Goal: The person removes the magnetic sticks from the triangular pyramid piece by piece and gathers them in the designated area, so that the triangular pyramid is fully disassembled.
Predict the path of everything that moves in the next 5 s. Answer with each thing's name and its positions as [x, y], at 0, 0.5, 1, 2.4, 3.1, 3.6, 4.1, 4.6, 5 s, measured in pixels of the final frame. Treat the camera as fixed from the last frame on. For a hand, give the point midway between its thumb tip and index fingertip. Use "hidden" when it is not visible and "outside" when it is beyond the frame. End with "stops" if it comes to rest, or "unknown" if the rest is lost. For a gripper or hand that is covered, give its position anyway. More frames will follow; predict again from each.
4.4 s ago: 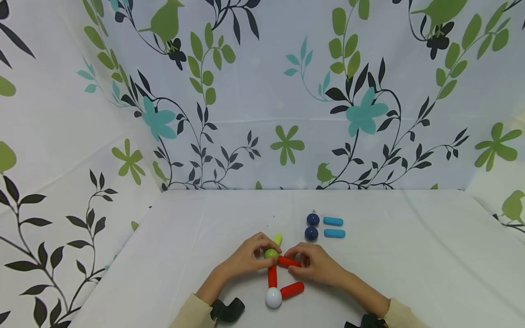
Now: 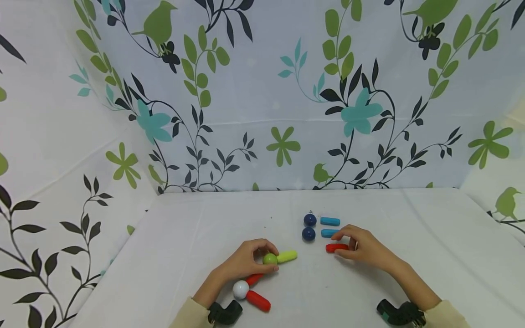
green ball: [270, 261] [277, 264] [281, 269] [281, 268] [282, 268] [282, 269] [281, 270] [283, 270] [291, 273]
yellow-green magnetic stick: [287, 257] [295, 263] [300, 269] [309, 266] [330, 265] [340, 264] stops
red magnetic stick: [255, 278] [258, 281] [262, 285] [263, 285] [263, 285] [264, 282] [265, 281] [267, 278] [274, 272]
left hand: [274, 260] [280, 265] [285, 269] [286, 269] [286, 269] [283, 269] [269, 269] [271, 276] [278, 275]
right hand: [329, 246] [318, 253] [301, 267] [305, 265] [326, 265] [335, 264] [337, 263] [337, 260] [334, 260]

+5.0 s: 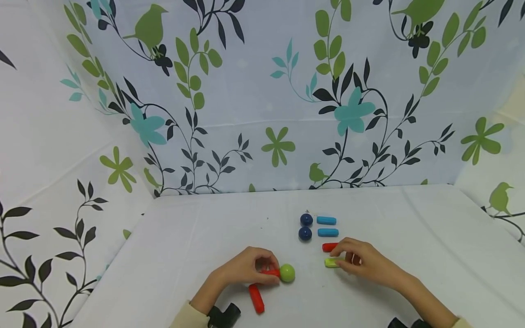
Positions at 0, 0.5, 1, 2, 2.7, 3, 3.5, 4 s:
green ball: [287, 273] [297, 276] [309, 284] [309, 285] [311, 283] [311, 273] [307, 261] [307, 255]
red magnetic stick: [271, 272] [278, 273] [289, 281] [289, 281] [287, 277] stops
red magnetic stick: [257, 299] [265, 299] [276, 306] stops
left hand: [275, 275] [285, 276] [296, 281] [296, 282] [296, 278] [294, 276] [290, 276] [289, 277]
right hand: [329, 259] [322, 266] [311, 280] [303, 285] [305, 281] [304, 273] [301, 261] [301, 255]

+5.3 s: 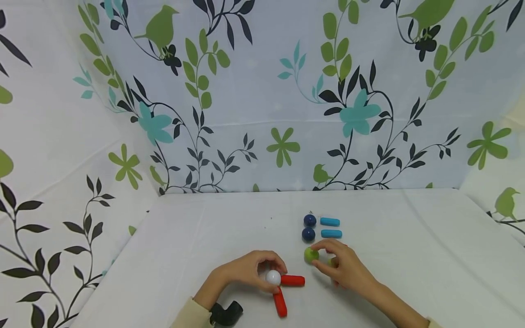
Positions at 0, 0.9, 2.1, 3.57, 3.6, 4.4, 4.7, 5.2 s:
white ball: [273, 278] [282, 284] [283, 285] [282, 286] [282, 286] [282, 287] [282, 287] [292, 289]
red magnetic stick: [293, 281] [301, 285] [312, 290] [343, 282] stops
red magnetic stick: [280, 303] [292, 308] [291, 311] [295, 307] [296, 307] [300, 300] [301, 300] [312, 298]
left hand: [278, 280] [283, 285] [285, 288] [284, 288] [284, 288] [284, 291] [284, 291] [293, 292]
right hand: [306, 257] [296, 287] [304, 292] [334, 282] stops

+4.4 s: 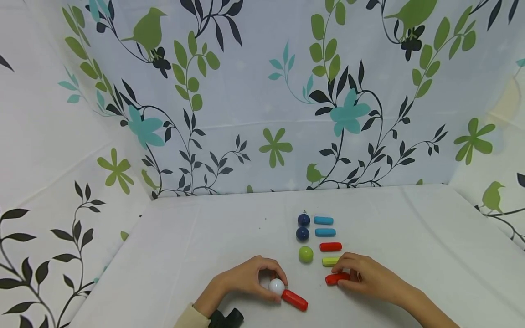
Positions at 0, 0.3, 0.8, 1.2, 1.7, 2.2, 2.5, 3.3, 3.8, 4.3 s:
white ball: [276, 287] [277, 288] [286, 289] [294, 294] [299, 295] [298, 302] [297, 302] [298, 300] [298, 299] [301, 287]
red magnetic stick: [294, 300] [295, 300] [307, 297] [316, 301] [320, 301] [319, 310] [320, 312] [337, 299] [343, 299] [343, 297]
left hand: [279, 291] [279, 291] [288, 292] [296, 296] [301, 296] [300, 305] [300, 305] [301, 302] [302, 301] [304, 289]
right hand: [328, 278] [328, 277] [324, 279] [316, 292] [311, 303] [308, 311] [309, 313] [328, 302] [333, 299] [335, 299]

